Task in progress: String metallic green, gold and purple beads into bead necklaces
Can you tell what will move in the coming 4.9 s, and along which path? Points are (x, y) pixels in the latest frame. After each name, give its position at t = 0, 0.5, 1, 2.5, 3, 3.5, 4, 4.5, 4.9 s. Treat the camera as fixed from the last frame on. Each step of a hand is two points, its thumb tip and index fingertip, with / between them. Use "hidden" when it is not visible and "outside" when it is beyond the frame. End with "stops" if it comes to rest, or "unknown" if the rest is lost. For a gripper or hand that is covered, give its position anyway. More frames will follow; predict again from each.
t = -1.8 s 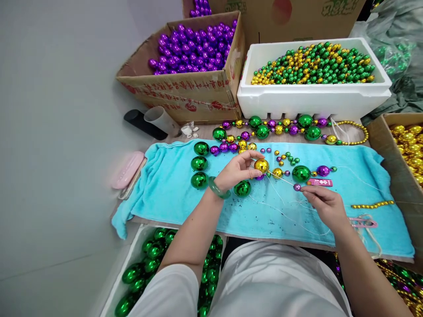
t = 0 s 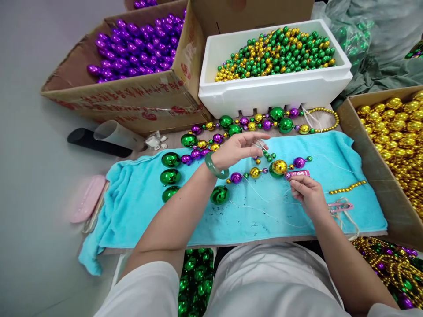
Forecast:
long beading needle: (270, 156) (278, 151) (269, 160) (246, 162) (250, 161) (250, 160) (265, 146) (262, 152) (242, 172)
medium gold bead: (279, 167) (287, 161) (279, 167) (257, 168) (260, 167) (259, 167) (277, 158) (272, 162) (257, 177)
medium purple bead: (203, 155) (203, 155) (203, 155) (203, 155) (203, 155) (203, 155) (203, 157) (202, 160) (201, 163)
small purple bead: (288, 176) (296, 171) (289, 176) (267, 175) (269, 175) (268, 174) (285, 168) (281, 171) (269, 183)
small green bead: hidden (266, 145) (249, 138) (248, 162) (252, 161) (250, 161) (269, 150) (264, 155) (246, 172)
left hand: (264, 151)/(270, 139) (266, 150)/(269, 150) (248, 138)/(252, 133) (234, 175)/(237, 166) (222, 175)/(225, 170) (225, 175)/(227, 171) (205, 155)/(209, 153) (207, 162)/(211, 152) (197, 164)/(205, 154)
right hand: (291, 182)/(290, 181) (299, 177)/(297, 176) (294, 183)/(291, 181) (271, 181)/(271, 180) (272, 180)/(273, 178) (271, 178)/(272, 177) (288, 173)/(289, 171) (285, 175)/(286, 173) (274, 188)/(273, 187)

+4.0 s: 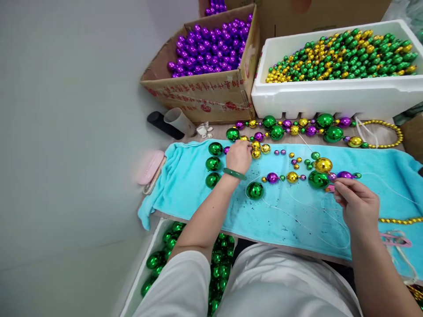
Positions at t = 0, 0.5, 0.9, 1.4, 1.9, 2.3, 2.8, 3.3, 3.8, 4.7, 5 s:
long beading needle: (312, 150) (307, 156) (283, 172) (282, 172) (285, 174) (286, 175) (288, 174) (290, 175) (294, 178) (293, 181) (300, 184)
medium gold bead: (323, 165) (317, 168) (299, 179) (299, 181) (297, 180) (298, 183) (299, 181) (301, 184) (304, 186) (301, 187) (308, 189)
medium purple bead: (248, 150) (250, 153) (253, 155) (256, 156) (269, 165) (272, 167) (274, 166) (276, 167) (284, 172) (286, 173) (290, 178)
small purple bead: (332, 177) (326, 179) (311, 188) (311, 189) (308, 188) (309, 190) (310, 188) (311, 190) (314, 192) (309, 193) (317, 194)
small green bead: (315, 155) (309, 160) (288, 172) (288, 175) (286, 175) (288, 177) (289, 175) (291, 177) (295, 180) (292, 180) (299, 184)
left hand: (248, 148)/(251, 147) (247, 155)/(251, 147) (250, 156)/(255, 147) (252, 155)/(258, 148) (273, 172)/(270, 156) (274, 172)/(274, 158) (278, 175)/(274, 157) (283, 173)/(276, 159) (294, 184)/(284, 165) (295, 181)/(288, 166) (299, 202)/(307, 173)
right hand: (335, 183)/(335, 181) (330, 184)/(330, 183) (317, 195)/(315, 194) (317, 196)/(316, 194) (313, 195)/(312, 194) (314, 195)/(313, 193) (314, 191)/(314, 193) (315, 194)/(315, 194) (316, 195)/(316, 195) (311, 196)/(312, 196) (319, 196)/(318, 197)

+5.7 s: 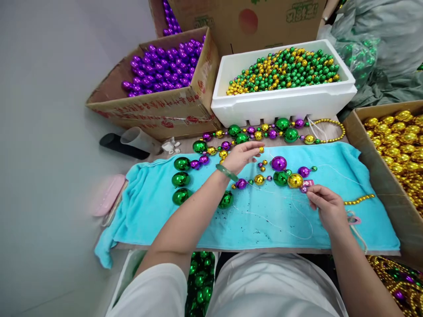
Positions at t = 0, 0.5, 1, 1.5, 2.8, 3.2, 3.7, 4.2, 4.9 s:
long beading needle: (286, 170) (271, 176) (265, 183) (239, 174) (324, 193) (281, 193) (246, 202) (253, 212) (259, 206)
medium gold bead: (295, 180) (283, 184) (277, 189) (261, 202) (262, 204) (258, 208) stops
medium purple bead: (278, 164) (264, 169) (257, 174) (253, 191) hidden (252, 197) stops
large green bead: (181, 196) (181, 196) (181, 196) (181, 196) (181, 196) (182, 198) (204, 198) (207, 198) (222, 206)
small purple bead: (304, 189) (291, 192) (286, 196) (266, 214) (265, 204) hidden hidden hidden hidden
small green bead: (288, 173) (276, 177) (270, 180) hidden hidden (250, 208) stops
small gold bead: (261, 150) (244, 158) (241, 173) hidden hidden hidden hidden hidden hidden
left hand: (261, 151)/(265, 146) (242, 159)/(247, 154) (241, 176)/(245, 168) (241, 180)/(245, 178) (264, 198)/(270, 198) (191, 195)/(176, 186) (185, 204)/(203, 187) (192, 205)/(203, 186) (224, 224)/(212, 187)
right hand: (307, 193)/(308, 193) (294, 196)/(296, 198) (288, 201)/(292, 194) (284, 195)/(283, 191) (330, 196)/(337, 200) (290, 204)/(292, 202) (273, 221)/(267, 219) (279, 227)/(274, 228) (278, 216)/(274, 216)

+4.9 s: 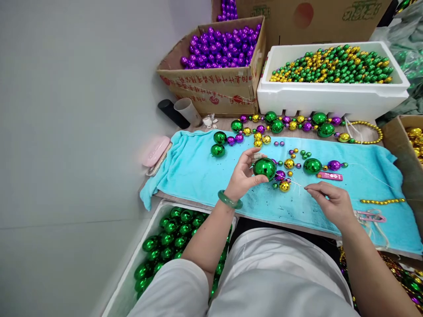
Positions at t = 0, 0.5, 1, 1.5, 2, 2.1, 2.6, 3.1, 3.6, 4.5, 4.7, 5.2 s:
long beading needle: (291, 180) (291, 179) (288, 172) (312, 162) (353, 141) (361, 137) (343, 142) (304, 158) (299, 158) (286, 158) (284, 160) (292, 152)
large green bead: (264, 169) (269, 168) (297, 178) (321, 170) (359, 159) (366, 157) (350, 158) (316, 169) (312, 171) (303, 174) (302, 175) (310, 172)
small purple bead: (276, 144) (276, 144) (276, 144) (276, 144) (276, 144) (276, 144) (279, 141) (282, 137) (279, 139) (292, 159) (293, 162) (300, 161)
left hand: (269, 181)/(260, 151) (273, 177)/(265, 149) (285, 174)/(287, 154) (293, 158)/(292, 159) (289, 160)/(289, 161) (285, 156)/(285, 158) (279, 144)/(280, 144) (279, 137)/(284, 132) (276, 140)/(282, 133) (293, 160)/(289, 139) (295, 165)/(293, 146) (263, 146)/(258, 139)
right hand: (309, 191)/(304, 191) (307, 189)/(304, 191) (307, 186)/(304, 189) (326, 181)/(326, 183) (359, 174)/(365, 171) (363, 171)/(370, 170) (352, 172)/(354, 171) (327, 180)/(325, 179) (324, 182)/(323, 182) (310, 182)/(311, 184) (309, 182)/(311, 185) (317, 179)/(318, 180)

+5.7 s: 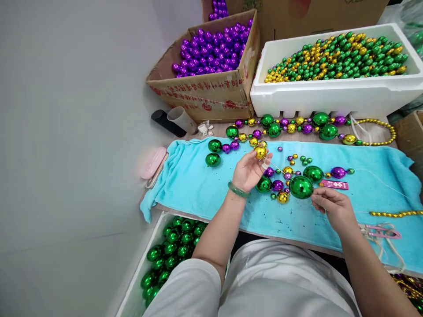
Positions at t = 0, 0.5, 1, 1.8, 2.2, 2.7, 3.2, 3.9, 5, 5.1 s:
long beading needle: (281, 171) (282, 169) (282, 170) (285, 171) (285, 171) (290, 174) (295, 176) (314, 160) outside outside
large green bead: (301, 187) (303, 186) (304, 187) (305, 186) (305, 186) (303, 191) (307, 190) (314, 210) hidden hidden
medium gold bead: (261, 152) (262, 151) (260, 151) (264, 151) (263, 151) (280, 161) (289, 168) (316, 196) (312, 194) (306, 197)
small purple bead: (288, 176) (289, 175) (290, 175) (291, 176) (291, 176) (294, 179) (296, 177) hidden (299, 194) (293, 198)
left hand: (256, 153)/(262, 146) (257, 151)/(265, 145) (256, 151)/(260, 145) (258, 152)/(266, 147) (259, 152)/(267, 148) (281, 166)/(279, 155) (290, 174)/(288, 161) (322, 163)/(324, 161) (301, 205)/(304, 194) (291, 204)/(292, 194)
right hand: (311, 196)/(312, 197) (313, 196)/(314, 197) (315, 197)/(315, 198) (315, 196)/(316, 197) (315, 196)/(316, 197) (309, 198)/(311, 200) (313, 198)/(314, 201) (319, 188)/(314, 178) outside outside

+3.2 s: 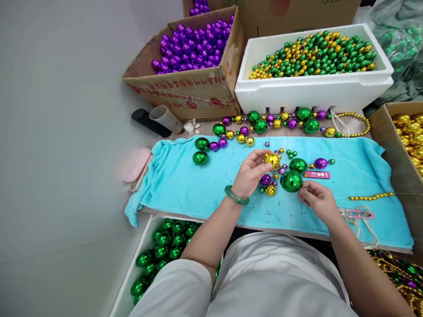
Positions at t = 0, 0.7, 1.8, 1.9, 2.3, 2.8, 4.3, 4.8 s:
long beading needle: (281, 170) (292, 151) outside (419, 150) outside (330, 149) (294, 151) (291, 156)
large green bead: (291, 181) (292, 196) hidden hidden hidden (255, 190) stops
medium gold bead: (272, 161) (295, 185) (296, 185) (292, 189) (281, 181) stops
small purple bead: (282, 171) hidden (285, 187) (280, 190) (270, 188) stops
left hand: (273, 166)/(272, 154) (299, 153)/(302, 151) (287, 196)/(289, 186) (278, 197)/(279, 187) (262, 193)/(262, 184) (289, 151)/(292, 152) unknown
right hand: (297, 189)/(300, 192) (301, 178)/(296, 169) (403, 169)/(402, 169) (407, 170)/(406, 169) outside (336, 173)/(334, 171) (310, 176)/(310, 175) (307, 176)/(307, 176)

